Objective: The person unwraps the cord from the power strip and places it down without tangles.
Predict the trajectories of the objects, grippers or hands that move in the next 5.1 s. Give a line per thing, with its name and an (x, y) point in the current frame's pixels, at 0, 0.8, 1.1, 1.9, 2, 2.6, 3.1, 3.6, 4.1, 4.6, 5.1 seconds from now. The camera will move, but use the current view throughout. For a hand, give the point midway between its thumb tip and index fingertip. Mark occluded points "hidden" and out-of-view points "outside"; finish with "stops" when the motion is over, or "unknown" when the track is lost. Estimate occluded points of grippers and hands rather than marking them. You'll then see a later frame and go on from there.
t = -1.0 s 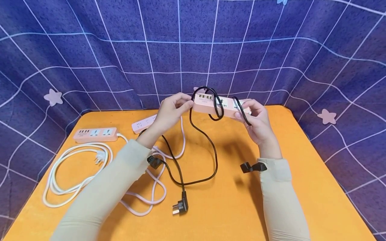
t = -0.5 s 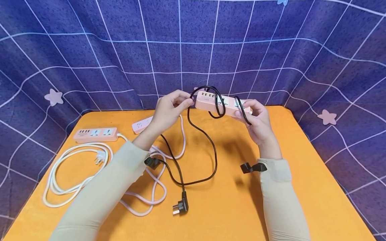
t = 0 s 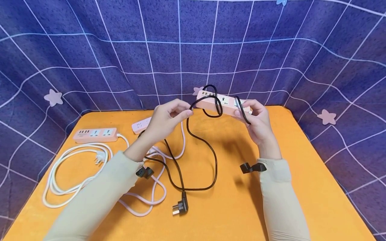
left hand: (188, 111) (194, 138) (195, 144) (193, 159) (191, 161) (189, 169) (188, 178) (193, 165) (192, 146) (190, 120) (197, 108)

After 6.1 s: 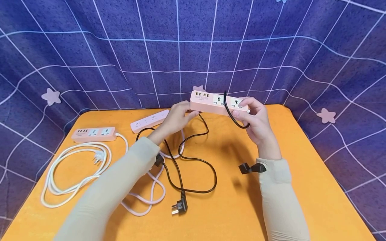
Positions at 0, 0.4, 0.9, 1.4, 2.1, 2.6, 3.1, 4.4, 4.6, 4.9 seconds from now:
pink power strip with black cord: (219, 104) (219, 106) (219, 110) (219, 111) (229, 108) (238, 106) (236, 108) (233, 114) stops
left hand: (194, 112) (190, 108) (191, 97) (188, 90) (187, 93) (191, 109) (194, 133) (202, 155) stops
right hand: (234, 111) (234, 113) (233, 115) (232, 116) (241, 113) (248, 109) (244, 110) (238, 115) (238, 117) (237, 118)

